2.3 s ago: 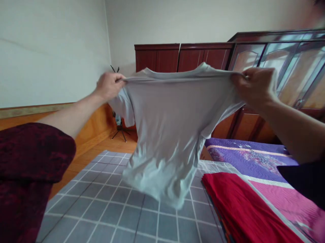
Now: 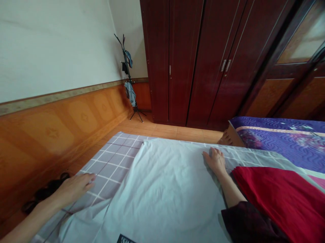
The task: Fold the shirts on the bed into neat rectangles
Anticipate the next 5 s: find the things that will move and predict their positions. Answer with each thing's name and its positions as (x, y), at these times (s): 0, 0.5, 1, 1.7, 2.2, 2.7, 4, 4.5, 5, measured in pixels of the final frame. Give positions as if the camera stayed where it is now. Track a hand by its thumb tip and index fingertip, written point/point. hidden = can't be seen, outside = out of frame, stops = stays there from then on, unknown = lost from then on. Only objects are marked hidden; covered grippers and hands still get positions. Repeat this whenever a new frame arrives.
light gray T-shirt: (167, 197) (173, 185) (171, 182) (170, 179) (171, 180) (172, 179) (175, 188) (170, 206) (157, 225)
left hand: (92, 182)/(94, 183) (145, 139)/(144, 138) (146, 134)/(145, 135) (145, 131)/(144, 132) (148, 136)/(147, 138) (144, 130)/(144, 132) (148, 134)/(148, 135) (130, 169)/(133, 158) (68, 223)/(65, 228)
right hand: (206, 152)/(210, 148) (212, 149)/(213, 149) (214, 150)/(213, 152) (217, 150)/(215, 150) (218, 149)/(216, 149) (217, 149)/(216, 149) (215, 147)/(215, 148) (212, 148)/(216, 148) (175, 176)/(178, 164)

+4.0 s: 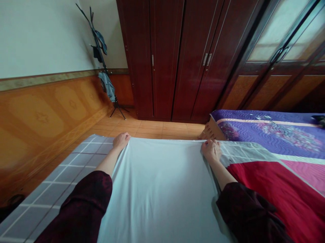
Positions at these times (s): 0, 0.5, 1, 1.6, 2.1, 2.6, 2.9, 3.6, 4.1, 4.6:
light gray T-shirt: (167, 197) (161, 215) outside outside outside outside outside outside outside outside
left hand: (130, 136)/(130, 137) (104, 190)/(109, 172) outside outside outside outside/(63, 234) outside outside (224, 184)/(221, 179) (218, 157)/(213, 154)
right hand: (205, 143)/(205, 145) (202, 145)/(205, 144) (166, 187)/(168, 170) unknown

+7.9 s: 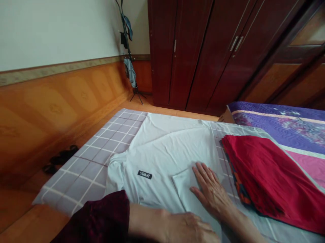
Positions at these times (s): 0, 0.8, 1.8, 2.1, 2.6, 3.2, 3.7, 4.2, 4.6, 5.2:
light gray T-shirt: (170, 165) (173, 157) (178, 158) (177, 158) (175, 157) (175, 155) (175, 153) (175, 158) (174, 159) (175, 156)
left hand: outside (111, 158)/(110, 158) (112, 205)/(125, 184) (112, 209)/(127, 192) (113, 210)/(124, 205) (127, 151)/(133, 152) (150, 126)/(151, 122) (157, 117)/(153, 113) (161, 117)/(159, 113) (176, 122)/(176, 116)
right hand: (194, 186)/(194, 167) (127, 197)/(123, 174) (145, 160)/(143, 151) (149, 151)/(145, 145) (156, 154)/(151, 147) (148, 166)/(144, 158) (146, 169)/(144, 156) (144, 171)/(144, 156) (145, 165)/(144, 157) (145, 163)/(143, 157)

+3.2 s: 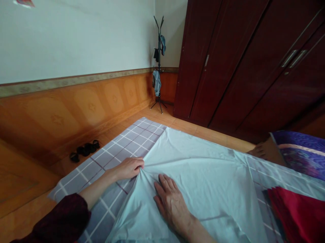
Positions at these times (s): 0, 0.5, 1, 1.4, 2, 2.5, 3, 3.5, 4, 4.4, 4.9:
light gray T-shirt: (192, 190) (191, 185) (190, 190) (188, 190) (190, 189) (193, 191) (193, 194) (191, 204) (184, 214) (182, 215) (180, 215)
left hand: (137, 169)/(143, 171) (167, 144)/(168, 139) (175, 133)/(172, 128) (180, 135)/(179, 129) (198, 145)/(198, 137) (211, 161)/(212, 151) (194, 164)/(196, 152) (143, 206)/(151, 182) outside outside outside
right hand: (157, 197)/(154, 185) (153, 200)/(154, 180) (151, 200)/(154, 180) (153, 192)/(153, 180) (154, 188)/(152, 180) (152, 198)/(156, 178) (158, 199)/(159, 182) (158, 198)/(159, 181) outside outside outside

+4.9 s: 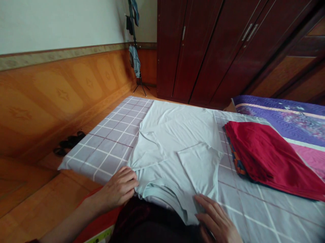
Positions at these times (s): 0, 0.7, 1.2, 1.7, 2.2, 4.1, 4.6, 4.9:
light gray T-shirt: (175, 147) (175, 150) (171, 153) stops
left hand: (134, 185)/(135, 191) (127, 187)/(130, 190) (149, 156)/(152, 150) (140, 156)/(146, 143) (169, 159)/(174, 147) unknown
right hand: (207, 222)/(200, 220) (207, 226)/(197, 222) (206, 212)/(198, 206) (211, 207)/(206, 198) (198, 160)/(197, 152) (185, 112)/(192, 107) (198, 112)/(203, 106) (204, 185)/(198, 161)

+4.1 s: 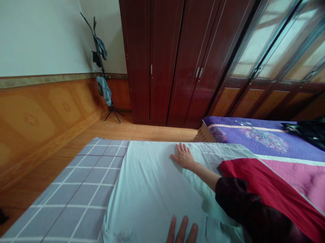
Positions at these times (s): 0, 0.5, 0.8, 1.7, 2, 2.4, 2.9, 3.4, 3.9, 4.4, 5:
light gray T-shirt: (160, 202) (160, 202) (160, 202) (163, 214) (165, 220) (167, 200) (169, 175) (168, 172) (169, 217) stops
right hand: (171, 155)/(176, 145) (187, 158)/(190, 146) outside outside outside (218, 187)/(219, 197) (202, 164)/(200, 155) (223, 195)/(216, 198) outside outside/(212, 214) (180, 186)/(180, 170)

